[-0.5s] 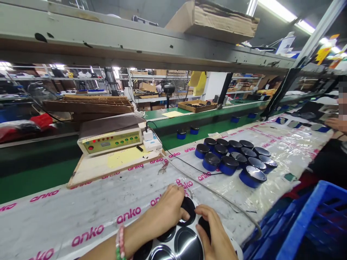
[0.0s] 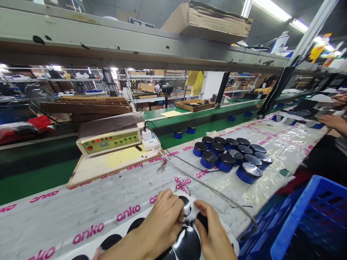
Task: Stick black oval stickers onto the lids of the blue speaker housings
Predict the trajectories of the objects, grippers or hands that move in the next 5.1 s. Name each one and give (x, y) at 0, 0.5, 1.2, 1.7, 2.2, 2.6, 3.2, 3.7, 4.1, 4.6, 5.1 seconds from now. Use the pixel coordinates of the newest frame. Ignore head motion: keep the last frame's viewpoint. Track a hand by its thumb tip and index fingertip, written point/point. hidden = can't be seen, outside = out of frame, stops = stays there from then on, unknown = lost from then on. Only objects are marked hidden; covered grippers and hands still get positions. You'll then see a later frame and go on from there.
bunch of black sticker rings: (183, 209) (189, 248) (165, 221) outside outside (138, 250) (91, 259) outside outside outside outside
left hand: (175, 216)/(179, 221) (195, 255)/(197, 233) (165, 223)/(176, 208) (136, 247)/(135, 252) outside/(163, 251) (133, 244)/(143, 235) outside/(99, 259) outside outside outside (99, 251)/(123, 239)
right hand: (199, 217)/(195, 204) (201, 216)/(194, 202) (182, 214)/(174, 201) (184, 213)/(175, 199) (184, 213)/(175, 199) (169, 213)/(164, 199) (166, 215)/(161, 202) (159, 220)/(154, 207) (157, 215)/(154, 202) (142, 233)/(138, 218) (143, 228)/(140, 214)

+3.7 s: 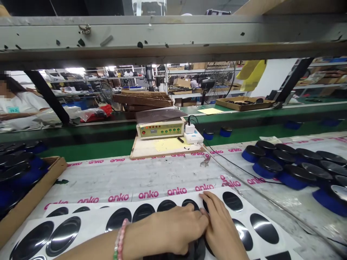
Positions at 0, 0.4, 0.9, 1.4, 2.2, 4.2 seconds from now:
bunch of black sticker rings: (192, 248) (141, 250) (161, 255) (166, 225) (144, 222) (132, 231)
left hand: (186, 241)/(197, 236) (135, 245)/(145, 243) (157, 242)/(172, 242) (164, 210)/(182, 209) (139, 208)/(158, 203) (131, 215)/(151, 206)
right hand: (206, 209)/(199, 196) (205, 204)/(201, 191) (191, 212)/(186, 199) (193, 210)/(188, 197) (190, 210)/(183, 194) (173, 232)/(169, 211)

